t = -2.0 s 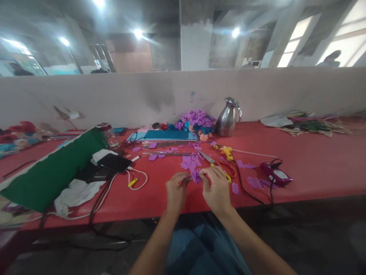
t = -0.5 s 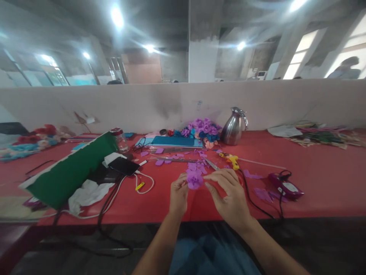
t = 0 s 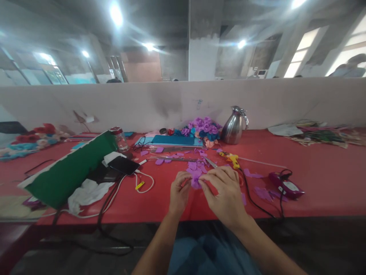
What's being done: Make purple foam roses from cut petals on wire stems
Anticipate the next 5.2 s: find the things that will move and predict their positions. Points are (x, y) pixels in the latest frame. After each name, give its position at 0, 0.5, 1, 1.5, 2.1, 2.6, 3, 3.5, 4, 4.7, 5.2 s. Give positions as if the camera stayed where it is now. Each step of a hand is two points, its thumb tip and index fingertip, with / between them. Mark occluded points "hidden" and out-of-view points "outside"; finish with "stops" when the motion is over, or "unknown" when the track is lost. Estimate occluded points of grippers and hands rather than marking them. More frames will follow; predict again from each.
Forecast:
purple foam rose on wire stem: (196, 179) (196, 176) (197, 175) (193, 173) (191, 176) (193, 178) (191, 176) (186, 175) (194, 180) (196, 180) (189, 179)
left hand: (193, 181)/(193, 179) (193, 181)/(195, 179) (196, 180)/(196, 176) (194, 178)/(193, 174) (195, 179)/(195, 176) (197, 181)/(199, 181) (197, 179)/(198, 177) (193, 178)/(194, 181) (197, 185)/(199, 184) (199, 184)/(202, 180) (194, 180)/(195, 176)
right hand: (202, 180)/(199, 180) (203, 176)/(201, 179) (205, 174)/(201, 178) (207, 173)/(204, 171) (199, 177)/(197, 174) (201, 178)/(197, 180) (201, 175)/(197, 173) (206, 180)/(204, 180) (202, 178)/(199, 176) stops

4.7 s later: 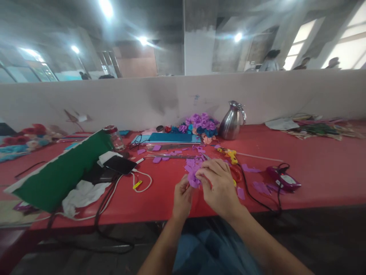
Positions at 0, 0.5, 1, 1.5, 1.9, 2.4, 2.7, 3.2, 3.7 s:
purple foam rose on wire stem: (194, 178) (187, 176) (190, 179) (186, 174) (188, 175) (193, 182) (188, 180) (182, 172) (189, 173)
left hand: (198, 182)/(200, 178) (192, 178)/(193, 174) (195, 181)/(197, 174) (192, 180)/(194, 180) (194, 180)/(196, 176) (194, 186)/(196, 181) (191, 183)/(193, 181) (187, 176)/(188, 171) (191, 178)/(193, 173)
right hand: (200, 174)/(195, 178) (200, 176)/(198, 176) (201, 173)/(199, 178) (196, 182)/(198, 174) (199, 180)/(194, 178) (200, 173)/(196, 179) (204, 171)/(201, 177) (200, 183)/(198, 177) (195, 178)/(193, 181)

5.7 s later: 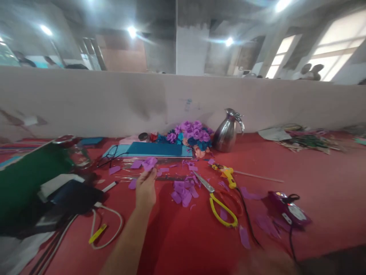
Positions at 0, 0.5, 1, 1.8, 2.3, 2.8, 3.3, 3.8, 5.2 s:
purple foam rose on wire stem: (149, 163) (152, 164) (155, 164) (169, 173) (162, 173) (170, 170) (157, 165) (179, 172) (157, 166)
left hand: (157, 169)/(154, 168) (160, 169)/(156, 169) (162, 170)/(160, 169) (176, 179)/(177, 180) (169, 175)/(171, 177) (174, 178)/(176, 177) (164, 172)/(163, 172) (178, 180)/(177, 179) (166, 173)/(162, 174)

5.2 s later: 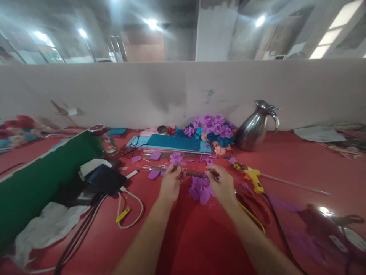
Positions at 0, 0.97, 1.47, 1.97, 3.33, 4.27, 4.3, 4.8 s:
purple foam rose on wire stem: (176, 159) (186, 160) (182, 161) (163, 164) (157, 167) (154, 158) (153, 158) (182, 165)
purple foam petal: hidden hidden hidden hidden hidden (194, 191) (194, 190) (197, 177)
left hand: (185, 167)/(181, 168) (189, 169)/(185, 168) (184, 168)/(182, 170) (165, 175)/(164, 174) (151, 173)/(154, 175) (157, 166)/(155, 168) (159, 166)/(156, 168) (197, 175)/(193, 178)
right hand: (210, 173)/(205, 170) (205, 186)/(203, 187) (208, 183)/(202, 183) (199, 182)/(197, 184) (196, 187)/(192, 188) (194, 186)/(189, 189) (193, 186)/(189, 189) (198, 175)/(197, 176)

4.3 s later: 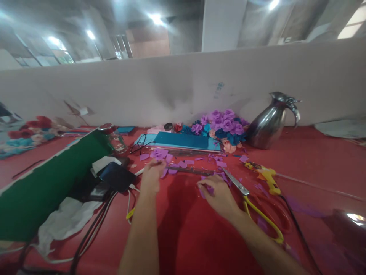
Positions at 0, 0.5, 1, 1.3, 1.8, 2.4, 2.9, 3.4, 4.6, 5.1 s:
purple foam rose on wire stem: (160, 155) (190, 163) (183, 160) (180, 159) (180, 165) (185, 167) (186, 167) (186, 167) (185, 168) (190, 166)
purple foam petal: (202, 189) (205, 175) (204, 171) (197, 172) (188, 186) (189, 187) (188, 185) (189, 186) (189, 186) (198, 181)
yellow hot glue gun: (268, 176) (268, 176) (268, 176) (266, 173) (254, 163) (229, 176) (210, 186) (212, 182) (240, 169) (252, 166)
left hand: (166, 163)/(163, 165) (205, 173)/(201, 176) (203, 170)/(200, 171) (196, 171)/(194, 170) (186, 183)/(184, 181) (185, 184)/(185, 182) (185, 187)/(185, 184) (184, 187)/(184, 184) (185, 186)/(185, 184) (196, 179)/(194, 177)
right hand: (201, 184)/(196, 187) (206, 173)/(206, 175) (210, 170)/(209, 173) (264, 174)/(272, 180) (248, 173)/(249, 172) unknown

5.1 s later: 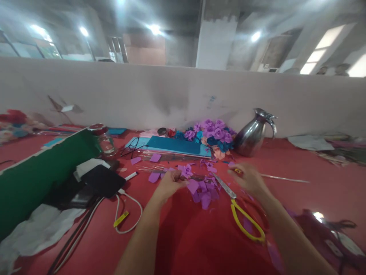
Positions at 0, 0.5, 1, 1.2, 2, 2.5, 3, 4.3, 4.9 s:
purple foam rose on wire stem: (185, 171) (192, 169) (187, 164) (189, 164) (187, 166) (187, 166) (188, 166) (192, 168) (192, 167)
purple foam petal: (193, 186) (200, 180) (210, 166) (210, 165) (212, 164) (209, 165) (209, 165) (210, 165) (206, 167)
yellow hot glue gun: (241, 172) (258, 174) stops
left hand: (190, 183)/(189, 182) (193, 176)/(190, 175) (195, 171)/(193, 174) (196, 171)/(193, 175) (195, 172)/(195, 176) (198, 174)/(195, 177) (198, 172)/(197, 179) (196, 176)/(197, 174) (200, 176)/(200, 173)
right hand: (230, 173)/(229, 174) (205, 178)/(200, 180) (215, 164)/(212, 166) (216, 165)/(213, 166) (218, 164)/(217, 166) (215, 165)/(214, 167) (215, 165)/(214, 167) (215, 166)/(214, 167) (210, 168)/(207, 167)

